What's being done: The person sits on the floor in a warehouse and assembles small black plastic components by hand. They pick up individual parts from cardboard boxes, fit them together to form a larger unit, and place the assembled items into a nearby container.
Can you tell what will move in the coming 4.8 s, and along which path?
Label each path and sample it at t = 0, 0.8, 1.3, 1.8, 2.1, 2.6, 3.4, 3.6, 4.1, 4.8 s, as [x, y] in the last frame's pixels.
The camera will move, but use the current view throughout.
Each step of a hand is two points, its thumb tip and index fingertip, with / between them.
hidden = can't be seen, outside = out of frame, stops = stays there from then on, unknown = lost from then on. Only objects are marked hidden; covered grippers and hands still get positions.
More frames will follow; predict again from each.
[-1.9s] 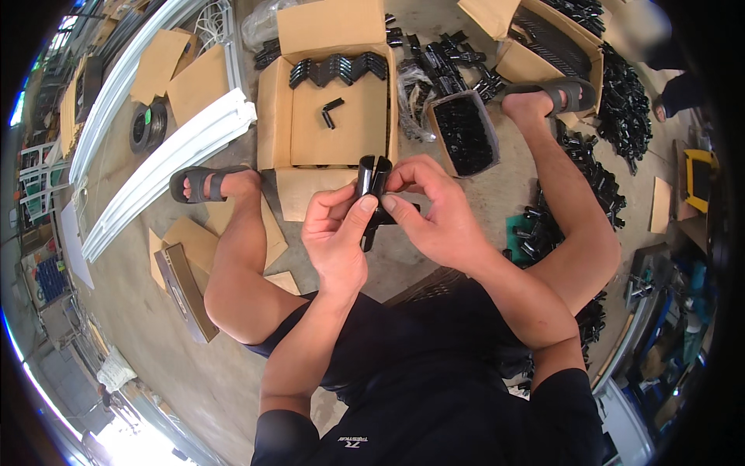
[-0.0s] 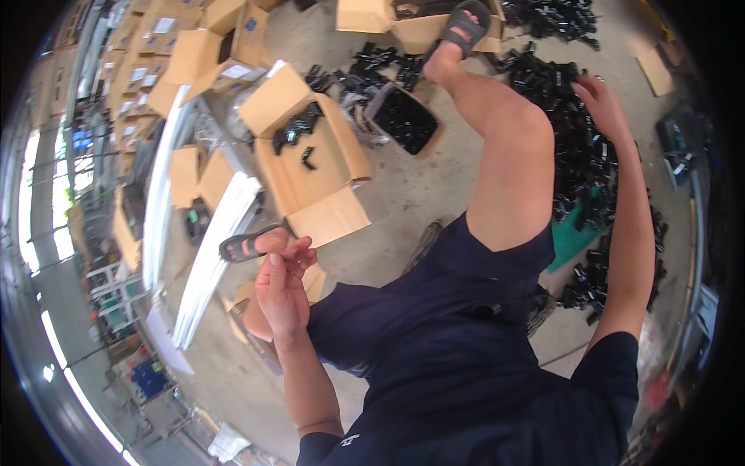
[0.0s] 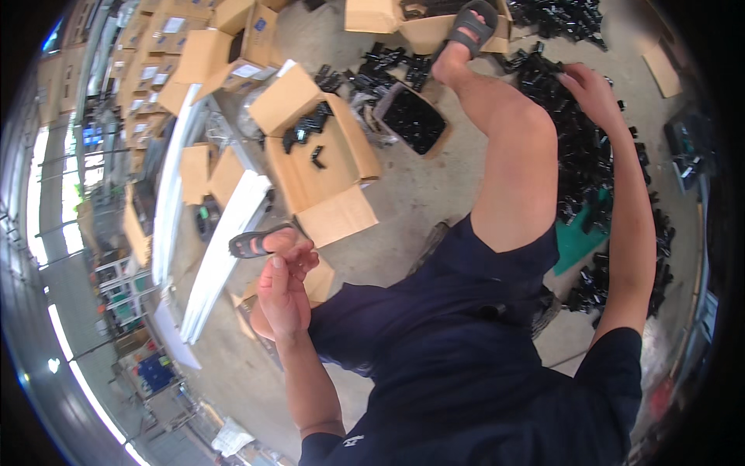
black angled joint half: hidden hidden hidden hidden [288, 159] [307, 145] [302, 146] [298, 150] [303, 141] [288, 142]
black angled joint half: hidden hidden hidden hidden [292, 158] [318, 138] [310, 109] [314, 110] [312, 121] [308, 124]
left hand: [271, 258]/[296, 250] [209, 165]/[224, 159] [212, 184]/[226, 177] [228, 183]/[239, 178] [249, 168]/[262, 160] [292, 151]/[304, 145] [284, 145]/[293, 138] [283, 146]/[291, 139] [288, 145]/[297, 135] [304, 148]/[293, 129]
right hand: [566, 79]/[567, 71] [353, 123]/[355, 112] [321, 138]/[324, 123] [326, 141]/[329, 134] [289, 157]/[299, 158] [316, 161]/[327, 158] [308, 126]/[308, 121] [310, 133]/[307, 119] [309, 142]/[306, 128] [305, 138]/[301, 119]

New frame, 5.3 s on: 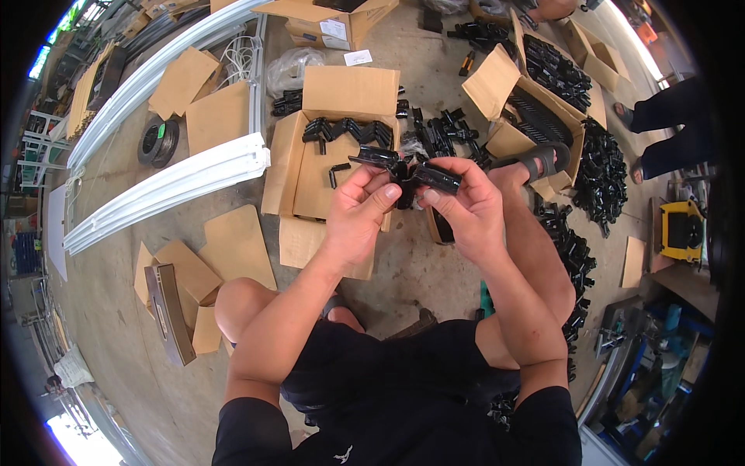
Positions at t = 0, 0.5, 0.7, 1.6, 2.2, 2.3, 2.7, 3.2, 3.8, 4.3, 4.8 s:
black angled joint half: [382, 162] [401, 174] [407, 179] [399, 168] [388, 169] [387, 170] [395, 185] [399, 190] hidden hidden hidden
black angled joint half: [433, 178] [435, 192] [436, 197] [428, 190] [380, 192] [378, 193] [389, 193] [429, 189] [411, 179] [413, 183] [401, 177]
left hand: [394, 189]/[397, 160] [415, 203]/[408, 163] [418, 212]/[410, 166] [411, 206]/[405, 187] [389, 203]/[371, 158] [384, 204]/[369, 159] [387, 204]/[382, 158] [394, 209]/[389, 153] [399, 213]/[392, 153] stops
right hand: [428, 195]/[432, 164] [425, 199]/[426, 170] [424, 204]/[423, 180] [418, 199]/[416, 182] [440, 207]/[444, 204] [440, 208]/[443, 205] [451, 183]/[450, 180] [425, 199]/[417, 191] [418, 201]/[410, 190] [420, 198]/[410, 187] [423, 197]/[412, 186]

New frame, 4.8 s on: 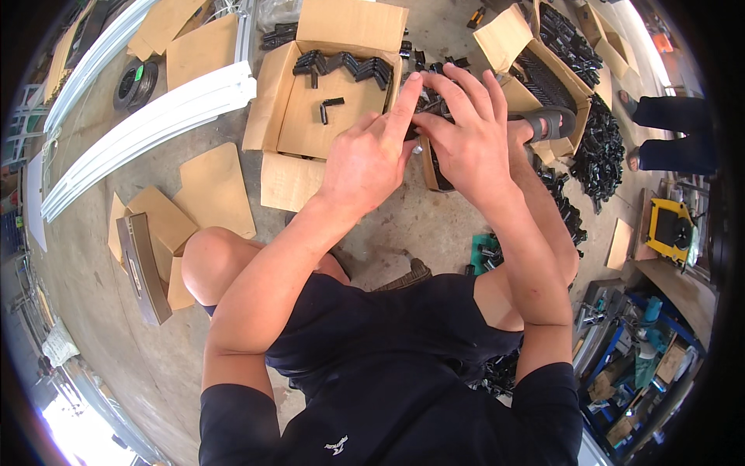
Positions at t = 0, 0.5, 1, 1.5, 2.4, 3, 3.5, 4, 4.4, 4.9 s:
black angled joint half: hidden [361, 65] [360, 73] [360, 81] [380, 82] [346, 131] [350, 140] stops
black angled joint half: [414, 104] [401, 96] hidden hidden hidden [396, 134] [399, 144] [404, 143] [409, 146] [410, 147]
left hand: [408, 146]/[412, 77] [374, 99]/[365, 82] [370, 95]/[362, 80] [367, 86]/[360, 77] [353, 93]/[350, 85] [358, 153]/[354, 140] [361, 165]/[355, 150] [369, 165]/[362, 150] stops
right hand: [437, 129]/[426, 115] [430, 148]/[432, 148] [401, 124]/[407, 122] [398, 119]/[402, 105] [459, 115]/[449, 100] [398, 158]/[397, 147] [389, 156]/[387, 148] [395, 159]/[393, 147] stops

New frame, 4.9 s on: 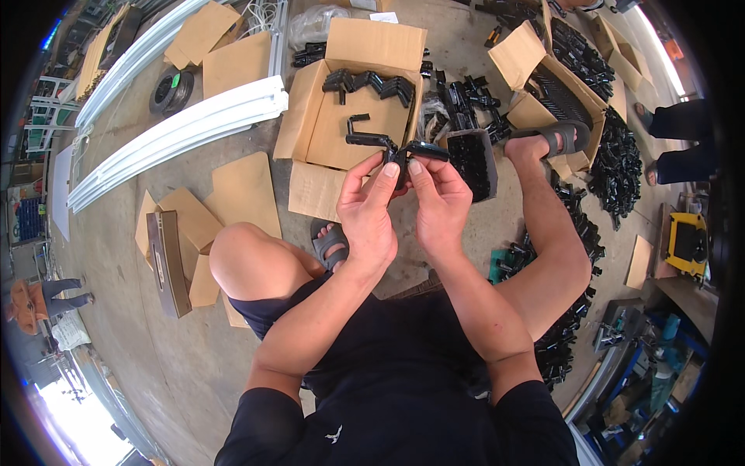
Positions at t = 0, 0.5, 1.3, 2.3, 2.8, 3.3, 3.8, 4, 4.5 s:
black angled joint half: [375, 143] [378, 144] [390, 140] [404, 128] [403, 129] [434, 192] [423, 182] [419, 178] [393, 167]
black angled joint half: [424, 153] [425, 154] [435, 152] [443, 142] [442, 140] [453, 181] [449, 191] [448, 195] [426, 194]
left hand: [390, 169]/[384, 156] [393, 169]/[385, 156] [403, 166]/[395, 152] [414, 153]/[409, 142] [412, 152]/[412, 144] [423, 177]/[426, 185] [433, 199]/[432, 182] [427, 202]/[423, 182] [393, 186]/[403, 162]
right hand: [414, 165]/[411, 155] [416, 161]/[413, 158] [425, 162]/[420, 159] [441, 149]/[433, 149] [445, 154]/[440, 139] [456, 190]/[450, 160] [449, 200]/[448, 158] [428, 214]/[440, 163] [470, 109]/[473, 110]

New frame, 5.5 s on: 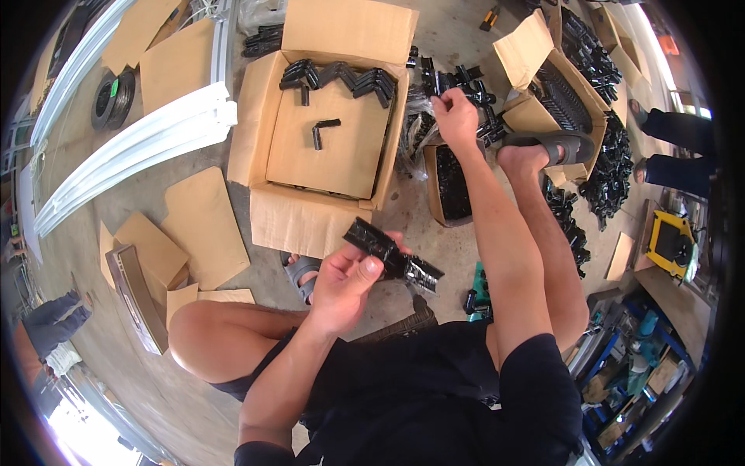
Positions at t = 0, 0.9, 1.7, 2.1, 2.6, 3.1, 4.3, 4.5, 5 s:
black angled joint half: [370, 241] [381, 358] [432, 374] [429, 349] [404, 293] [404, 262] hidden hidden hidden
black angled joint half: [417, 270] [413, 392] hidden hidden [408, 318] [411, 274] hidden hidden hidden
black straight joint half: [442, 86] [392, 373] [430, 377] [423, 352] [381, 297] [389, 263] [381, 266] stops
left hand: [376, 263]/[393, 240] [381, 389]/[404, 356] [419, 372]/[433, 346] [415, 348]/[428, 320] [386, 308]/[398, 280] [402, 277]/[399, 251] [379, 276]/[366, 263] [378, 275]/[367, 258] [377, 274]/[368, 253]
right hand: [437, 102]/[447, 98] [430, 374]/[423, 354] [427, 400]/[444, 382] [422, 380]/[442, 352] [456, 156]/[459, 154] [442, 166]/[444, 164] [409, 267]/[403, 255] [400, 276]/[392, 272] [393, 280]/[383, 269]

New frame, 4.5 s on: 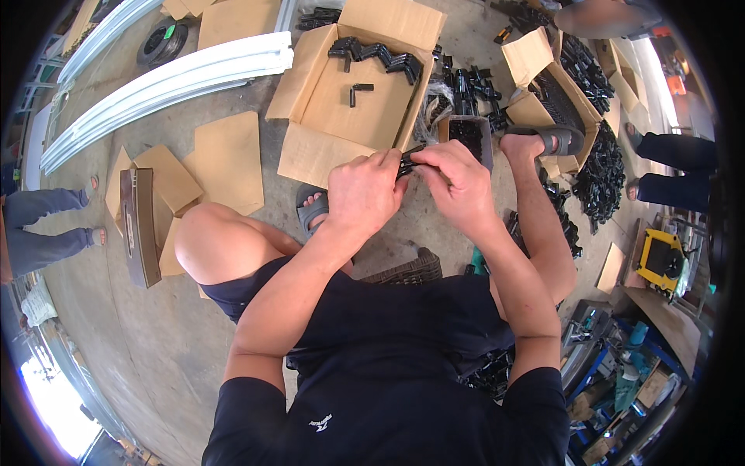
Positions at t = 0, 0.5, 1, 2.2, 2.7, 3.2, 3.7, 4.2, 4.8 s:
black angled joint half: hidden hidden hidden [433, 179] [426, 183] [413, 175] [413, 166] [416, 151] [413, 153]
black angled joint half: hidden hidden hidden [420, 197] [417, 199] [410, 196] [408, 190] [408, 178] [402, 181]
black straight joint half: [406, 165] [405, 168] [405, 166] [416, 173] [415, 171] [402, 169] [402, 160] [403, 145] [397, 149]
left hand: [401, 182]/[394, 162] [399, 182]/[394, 161] [399, 183]/[396, 163] [423, 181]/[418, 163] [411, 174]/[406, 163] [401, 167]/[393, 163] [398, 159]/[389, 154] [401, 145]/[395, 139] [399, 144]/[394, 139]
right hand: [424, 167]/[420, 155] [416, 178]/[411, 157] [418, 179]/[412, 164] [438, 170]/[434, 150] [430, 158]/[421, 150] [445, 105]/[444, 108] [429, 104]/[430, 107] [461, 124]/[457, 126] [475, 151]/[466, 152]

